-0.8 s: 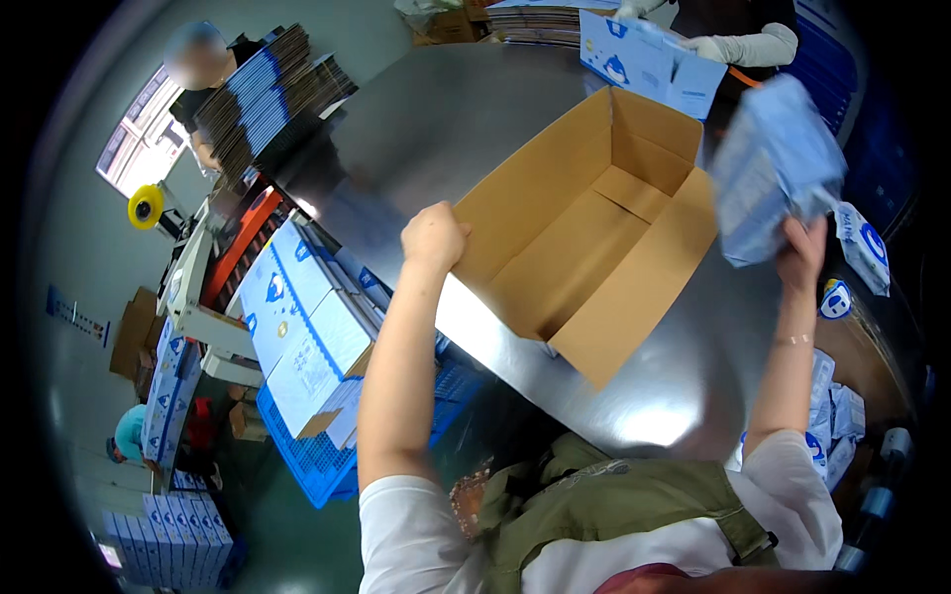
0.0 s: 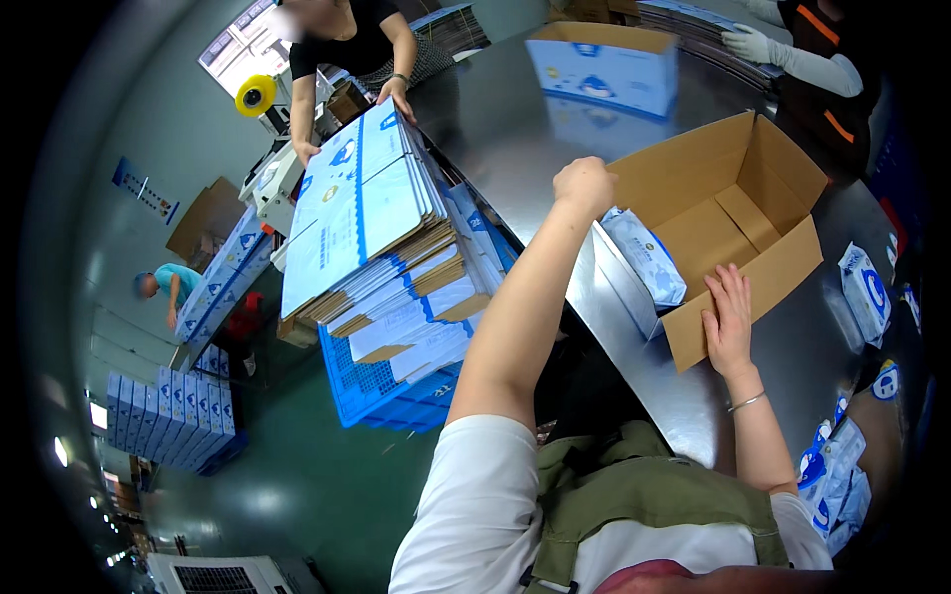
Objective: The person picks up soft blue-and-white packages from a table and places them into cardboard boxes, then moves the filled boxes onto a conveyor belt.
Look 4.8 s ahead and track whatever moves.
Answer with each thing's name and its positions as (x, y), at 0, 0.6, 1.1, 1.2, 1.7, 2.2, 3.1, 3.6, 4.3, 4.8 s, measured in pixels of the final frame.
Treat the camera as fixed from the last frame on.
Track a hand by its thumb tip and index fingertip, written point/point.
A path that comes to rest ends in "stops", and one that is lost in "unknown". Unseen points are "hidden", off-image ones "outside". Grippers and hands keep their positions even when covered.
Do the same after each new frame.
open cardboard box: (710, 230) (647, 200) (673, 192) stops
blue-and-white wipes pack: (865, 294) (865, 294) (865, 294) (843, 298) (743, 395) (709, 364) (725, 376) (721, 371) (687, 382) (715, 313)
blue-and-white wipes pack: hidden (918, 317) (872, 257) (859, 264) (785, 342) (756, 345) (765, 350) (757, 345) (736, 371) (784, 333)
blue-and-white wipes pack: hidden hidden hidden hidden hidden hidden hidden hidden (800, 353) (839, 326)
blue-and-white wipes pack: hidden hidden hidden hidden hidden hidden (922, 337) (882, 265) (837, 328) (882, 314)
left hand: (613, 178)/(598, 179) (551, 142)/(540, 140) (658, 323)/(677, 301) (669, 361)/(682, 340) (686, 406)/(684, 391) (684, 395)/(698, 338) (757, 374)/(760, 334) (757, 373)/(761, 336) (670, 384)/(659, 356) (714, 355)/(684, 283)
right hand: (708, 312)/(709, 278) (849, 333)/(873, 292) (871, 296)/(878, 249) (859, 305)/(866, 255) (756, 389)/(781, 318) (739, 336)/(742, 311) unknown

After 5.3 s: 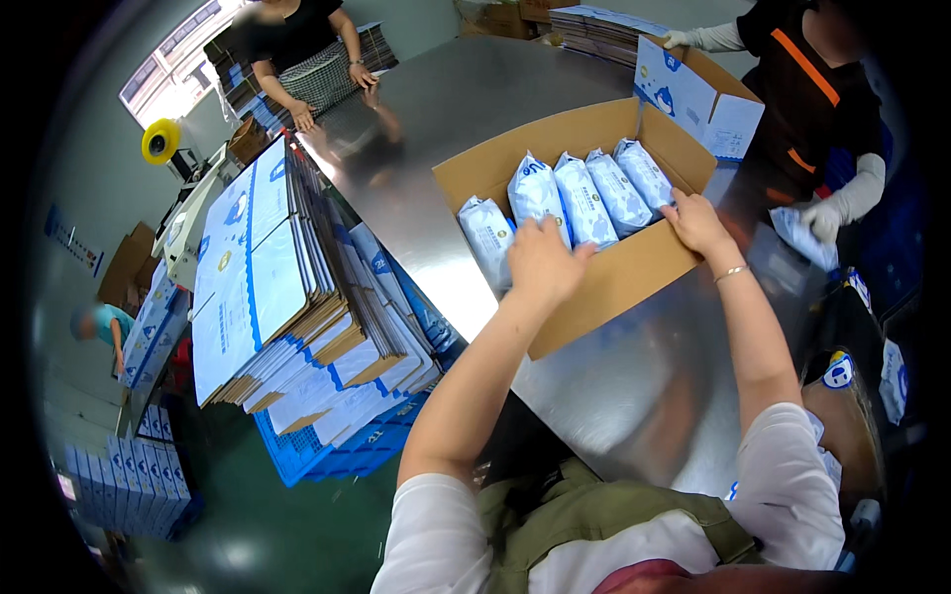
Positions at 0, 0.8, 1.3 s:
open cardboard box: (587, 215) (635, 274) (485, 154)
blue-and-white wipes pack: (536, 200) (579, 228) (579, 228)
blue-and-white wipes pack: (584, 202) (641, 260) (641, 260)
blue-and-white wipes pack: (617, 192) (671, 295) (671, 295)
blue-and-white wipes pack: (645, 175) (704, 326) (704, 326)
left hand: (590, 260)/(554, 230) (661, 279)/(645, 245) (332, 454)/(350, 452)
right hand: (673, 210)/(682, 196) (685, 374)/(734, 354) (556, 223)/(577, 188)

